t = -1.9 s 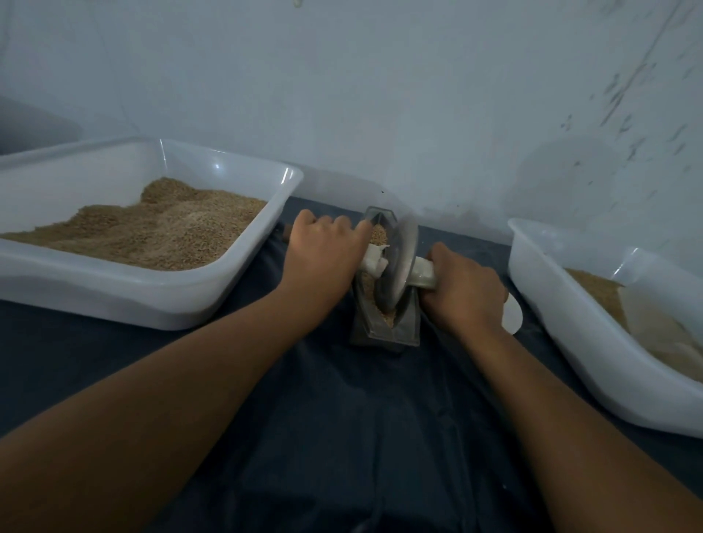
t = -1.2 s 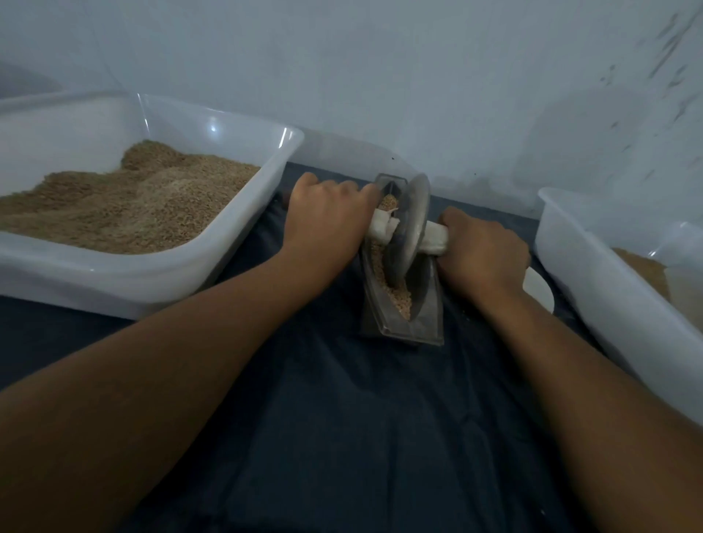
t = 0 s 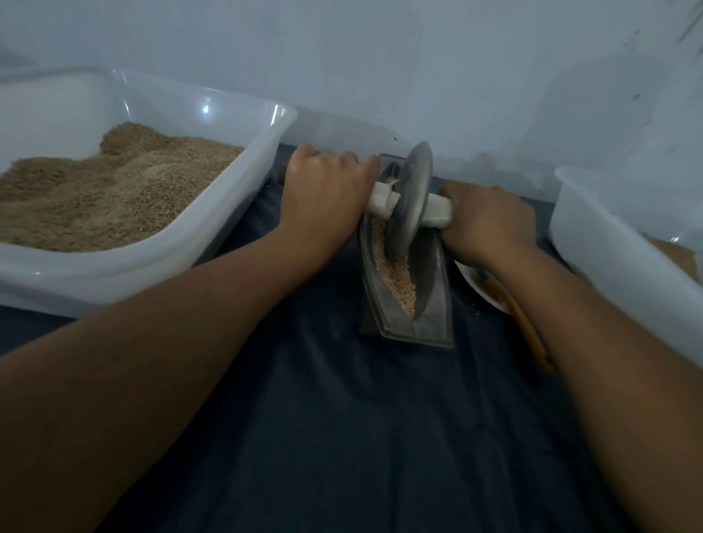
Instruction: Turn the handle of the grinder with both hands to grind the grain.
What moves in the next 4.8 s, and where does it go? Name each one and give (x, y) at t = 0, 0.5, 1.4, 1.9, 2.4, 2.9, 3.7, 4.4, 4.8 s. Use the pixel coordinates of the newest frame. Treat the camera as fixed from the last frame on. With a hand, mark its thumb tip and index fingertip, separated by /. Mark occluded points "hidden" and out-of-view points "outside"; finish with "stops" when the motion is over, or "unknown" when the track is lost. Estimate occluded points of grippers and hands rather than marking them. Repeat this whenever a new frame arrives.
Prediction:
metal grinding wheel with handles: (411, 202) (413, 223) (414, 223) (408, 208) (406, 198) (407, 216) (412, 229) (407, 201) (402, 206)
left hand: (349, 177)/(353, 179) (342, 208)/(355, 194) (344, 207)/(355, 195) (348, 188)/(356, 188) (352, 176)/(356, 172) (336, 205)/(354, 188) (347, 230)/(357, 203) (349, 187)/(357, 170) (344, 203)/(349, 186)
right hand: (434, 219)/(445, 214) (447, 242)/(461, 232) (446, 238)/(454, 231) (438, 238)/(442, 229) (436, 231)/(432, 219) (438, 234)/(443, 222) (447, 245)/(458, 229) (436, 224)/(429, 178) (435, 222)/(431, 188)

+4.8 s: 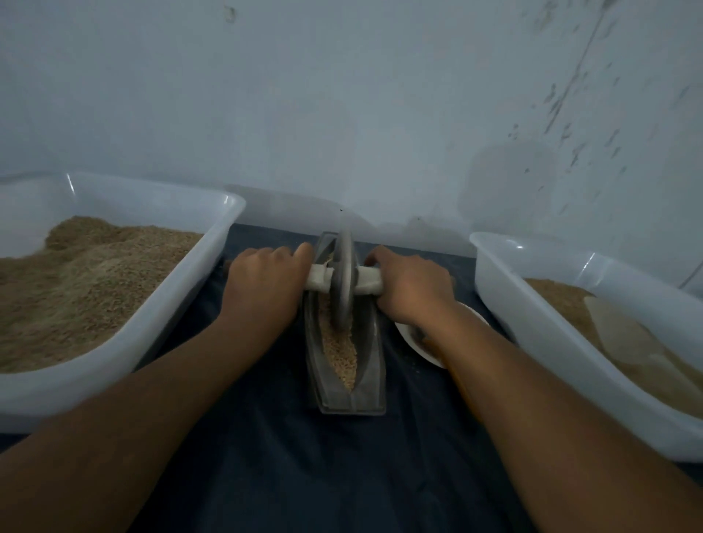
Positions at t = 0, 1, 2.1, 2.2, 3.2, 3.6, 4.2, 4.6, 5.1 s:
metal grinding wheel with handles: (344, 279) (354, 303) (347, 269) (348, 268) (348, 298) (349, 296) (346, 279) (348, 272) (346, 284)
left hand: (291, 281)/(294, 267) (295, 310)/(303, 285) (295, 267)/(299, 254) (294, 262)/(299, 250) (288, 299)/(295, 284) (294, 295)/(298, 279) (296, 276)/(298, 264) (294, 262)/(300, 259) (295, 279)/(299, 267)
right hand: (375, 290)/(368, 260) (388, 316)/(395, 302) (380, 281)/(374, 265) (377, 282)/(373, 266) (386, 306)/(390, 296) (386, 301)/(386, 291) (380, 287)/(376, 271) (377, 288)/(374, 277) (382, 290)/(382, 278)

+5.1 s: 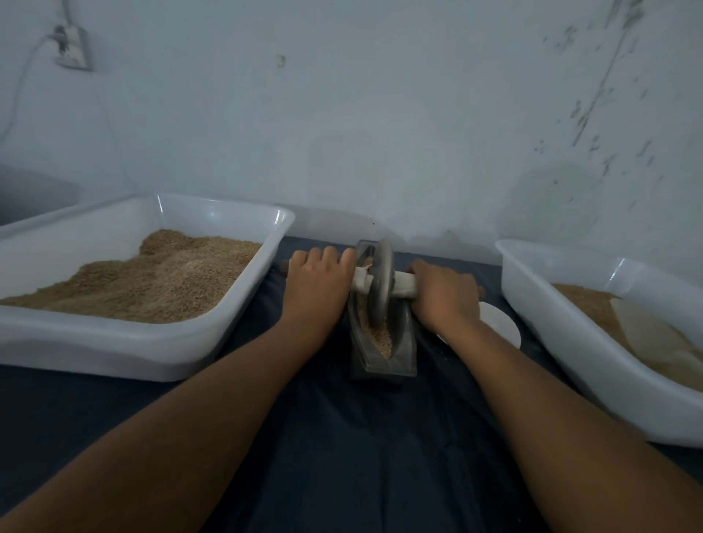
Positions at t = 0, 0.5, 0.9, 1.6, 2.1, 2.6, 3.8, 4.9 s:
left hand: (338, 277)/(342, 267) (330, 288)/(337, 281) (335, 282)/(339, 275) (337, 267)/(340, 262) (335, 274)/(340, 262) (333, 290)/(340, 281) (338, 275)/(341, 264) (334, 281)/(339, 274)
right hand: (413, 288)/(413, 278) (421, 297)/(417, 293) (418, 294)/(417, 287) (409, 287)/(408, 280) (413, 286)/(414, 282) (422, 300)/(424, 294) (413, 286)/(417, 281) (416, 294)/(419, 288)

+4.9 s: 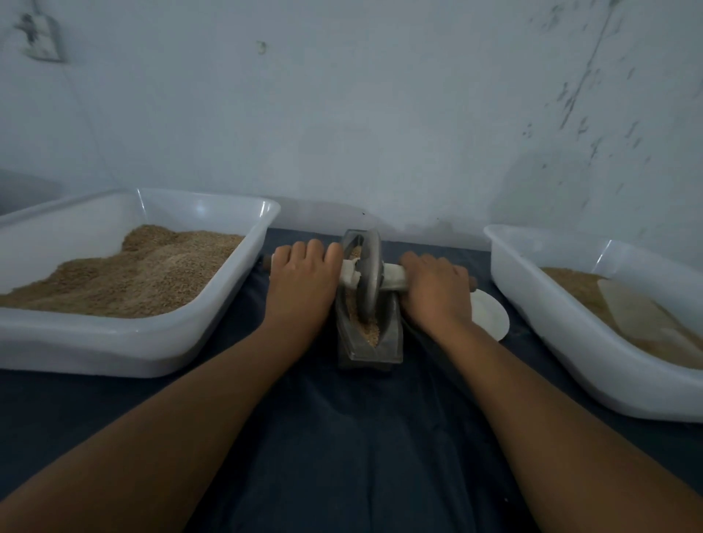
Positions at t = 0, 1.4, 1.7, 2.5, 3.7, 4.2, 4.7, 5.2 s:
metal grinding wheel with handles: (369, 276) (369, 265) (368, 259) (369, 275) (367, 268) (367, 259) (368, 274) (366, 281)
left hand: (321, 270)/(325, 263) (324, 259)/(326, 254) (326, 251)/(327, 249) (321, 271)/(325, 262) (320, 261)/(323, 258) (322, 252)/(326, 252) (319, 269)/(324, 261) (315, 284)/(320, 272)
right hand: (404, 281)/(407, 275) (398, 273)/(402, 265) (399, 273)/(398, 266) (410, 282)/(408, 274) (402, 270)/(401, 262) (397, 271)/(394, 258) (406, 275)/(402, 267) (412, 280)/(406, 273)

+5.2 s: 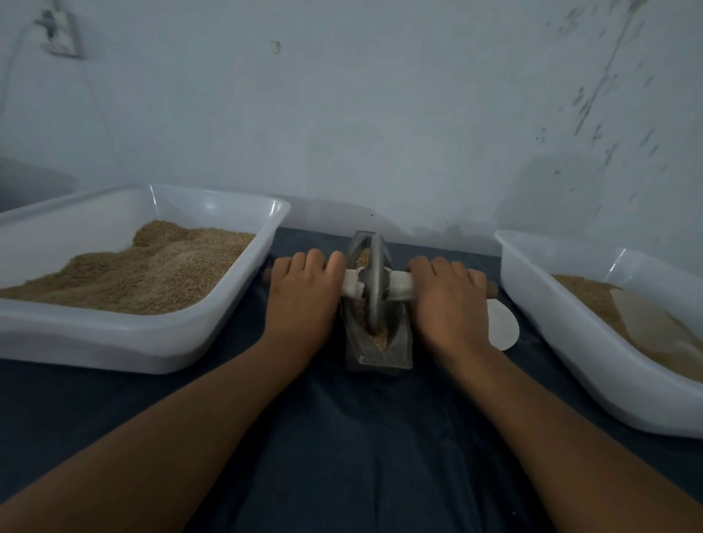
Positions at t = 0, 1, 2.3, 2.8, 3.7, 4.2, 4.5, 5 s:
metal grinding wheel with handles: (376, 284) (376, 261) (377, 286) (379, 280) (375, 260) (379, 276) (383, 285) (382, 283)
left hand: (324, 285)/(330, 274) (332, 249)/(335, 248) (326, 285)/(331, 274) (329, 272)/(333, 268) (329, 253)/(333, 253) (325, 271)/(331, 265) (327, 276)/(334, 266) (327, 269)/(333, 270)
right hand: (421, 284)/(416, 277) (405, 275)/(402, 251) (419, 288)/(417, 280) (422, 283)/(419, 278) (405, 269)/(404, 254) (417, 281)/(416, 275) (421, 290)/(419, 285) (421, 289)/(419, 285)

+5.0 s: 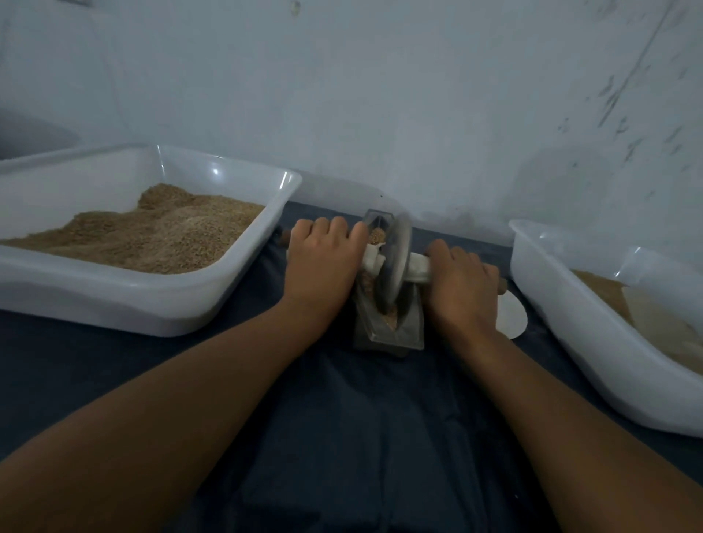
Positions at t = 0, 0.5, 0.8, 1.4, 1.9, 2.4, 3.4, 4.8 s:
metal grinding wheel with handles: (393, 263) (390, 250) (391, 242) (390, 248) (387, 261) (392, 266) (388, 243) (390, 263)
left hand: (339, 244)/(344, 246) (340, 233)/(345, 235) (346, 222)/(349, 226) (341, 232)/(347, 230) (338, 258)/(343, 249) (338, 255)/(345, 247) (341, 225)/(345, 230) (335, 268)/(343, 253)
right hand: (432, 272)/(431, 267) (426, 252)/(426, 249) (416, 251)/(420, 239) (421, 253)/(421, 247) (425, 272)/(423, 262) (432, 277)/(432, 271) (416, 259)/(411, 243) (429, 275)/(426, 261)

